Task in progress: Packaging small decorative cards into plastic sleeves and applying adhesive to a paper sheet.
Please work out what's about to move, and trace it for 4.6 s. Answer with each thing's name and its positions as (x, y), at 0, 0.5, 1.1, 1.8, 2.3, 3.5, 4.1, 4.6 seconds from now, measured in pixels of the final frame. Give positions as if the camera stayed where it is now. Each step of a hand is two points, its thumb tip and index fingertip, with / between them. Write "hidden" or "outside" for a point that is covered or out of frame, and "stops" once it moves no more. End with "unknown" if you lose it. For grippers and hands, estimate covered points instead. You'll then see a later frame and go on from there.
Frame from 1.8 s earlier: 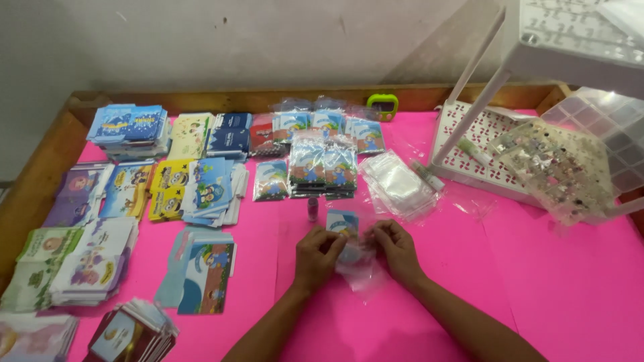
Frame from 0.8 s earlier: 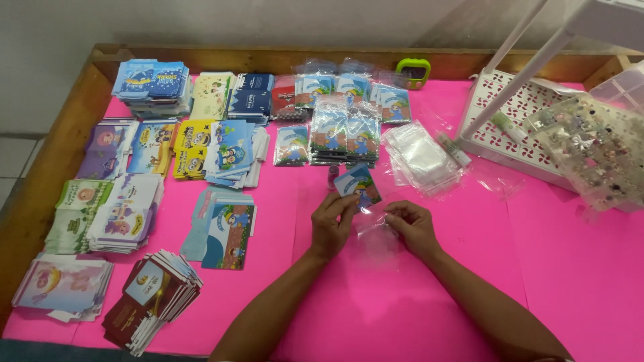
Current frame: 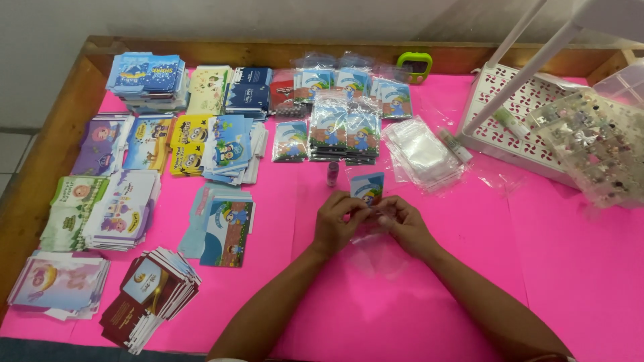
small blue cartoon card: (366, 193) (362, 186) (356, 190) (358, 199) (356, 205) (354, 205) stops
left hand: (369, 208)/(365, 206) (356, 200)/(364, 196) (352, 202)/(334, 176) (353, 207)/(338, 180) (346, 209)/(341, 184) (342, 203)/(342, 183) (341, 204)/(345, 186) (356, 211)/(343, 185)

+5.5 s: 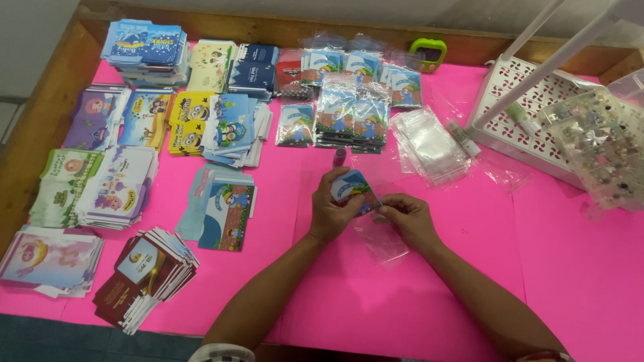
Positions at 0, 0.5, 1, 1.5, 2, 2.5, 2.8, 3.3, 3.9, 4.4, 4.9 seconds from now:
small blue cartoon card: (354, 192) (353, 193) (356, 194) (352, 190) (359, 194) (368, 198) (365, 194) (349, 190) (347, 189) (358, 191) (358, 201)
clear plastic sleeve: (379, 233) (379, 234) (378, 234) (378, 234) (379, 235) (375, 241) (373, 239) (366, 233) (371, 234) stops
left hand: (359, 197)/(346, 171) (358, 195)/(345, 171) (360, 198)/(352, 176) (368, 201)/(333, 157) (371, 207)/(349, 167) (368, 199)/(364, 179) (358, 194)/(358, 174) (349, 191)/(329, 162) (346, 186)/(347, 181) (355, 194)/(353, 185) (356, 201)/(357, 176)
right hand: (376, 211)/(377, 201) (376, 211)/(376, 201) (376, 208)/(376, 200) (376, 208)/(376, 202) (374, 210)/(375, 198) (375, 219)/(376, 185) (375, 215)/(380, 186) (362, 212)/(368, 196) (373, 212)/(373, 208) (363, 216)/(367, 207) (366, 213)/(373, 196)

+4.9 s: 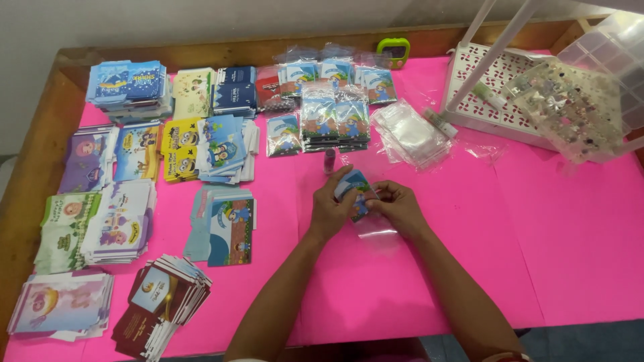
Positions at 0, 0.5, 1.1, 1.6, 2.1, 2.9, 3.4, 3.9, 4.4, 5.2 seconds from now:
small blue cartoon card: (355, 194) (362, 200) (372, 206) (372, 202) (372, 206) (367, 202) (369, 193) (366, 197) (373, 201) (366, 203)
clear plastic sleeve: (375, 223) (374, 228) (374, 218) (373, 208) (373, 208) (366, 200) (368, 192) (366, 195) (373, 199) (366, 202)
left hand: (353, 194)/(349, 170) (354, 185)/(358, 175) (370, 200)/(366, 182) (364, 193)/(358, 185) (361, 190)/(355, 186) (349, 180)/(345, 167) (348, 181)/(341, 182) (341, 177)/(346, 173) (359, 189)/(356, 183) (356, 188)/(360, 183)
right hand: (364, 204)/(368, 188) (364, 214)/(364, 182) (372, 201)/(377, 171) (367, 212)/(366, 196) (367, 215)/(365, 202) (362, 211)/(363, 205) (380, 188)/(371, 190) (379, 189)/(372, 191) (369, 200)/(366, 191) (364, 203)/(364, 193)

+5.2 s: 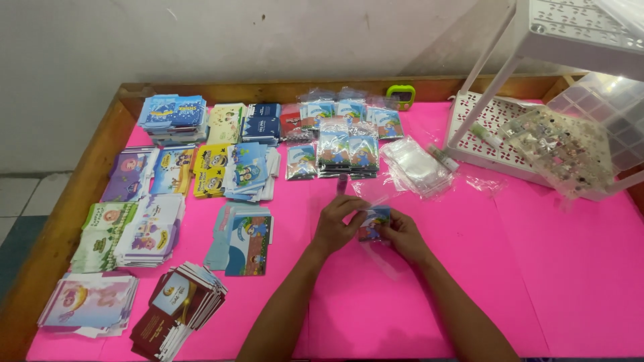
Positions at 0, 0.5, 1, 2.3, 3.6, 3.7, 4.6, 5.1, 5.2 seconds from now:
small blue cartoon card: (374, 224) (380, 222) (290, 174) (305, 155) stops
clear plastic sleeve: (374, 222) (380, 221) (290, 173) (305, 153) stops
cartoon-printed paper sheet with white back: (247, 245) (247, 245) (247, 245) (244, 250) (352, 228) (353, 229) (351, 229) (356, 226) (355, 225)
purple glue stick: (342, 184) (342, 184) (342, 184) (342, 184) (342, 184) (342, 184) (337, 165) (324, 180) (324, 181)
left hand: (365, 210)/(369, 205) (370, 220)/(359, 186) (281, 178)/(253, 166) (283, 230)/(270, 208) (332, 215)/(332, 199) (335, 209)/(335, 198) (331, 177)/(328, 165) (312, 170)/(318, 164) (315, 172)/(319, 165)
right hand: (373, 226)/(372, 217) (380, 220)/(381, 215) (384, 218)/(383, 214) (402, 213)/(403, 200) (363, 228)/(366, 207) (355, 236)/(355, 220) (356, 231)/(349, 210) (354, 231)/(353, 217) (351, 230)/(354, 212)

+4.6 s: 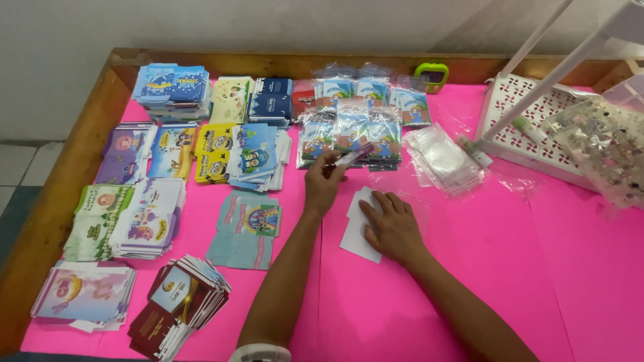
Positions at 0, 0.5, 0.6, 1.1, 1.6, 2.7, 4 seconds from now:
purple glue stick: (353, 156) (338, 172) (338, 173) (337, 174) (354, 180) (366, 184) (359, 187)
left hand: (344, 167)/(342, 154) (324, 158)/(331, 152) (327, 160)/(332, 153) (346, 181)/(327, 151) (361, 190)/(361, 170) (374, 193)/(368, 177) (360, 197)/(358, 192)
right hand: (368, 227)/(362, 203) (366, 226)/(366, 212) (363, 225)/(367, 206) (365, 228)/(377, 202) (364, 229)/(373, 200) (385, 209)/(390, 189) (381, 209)/(386, 207)

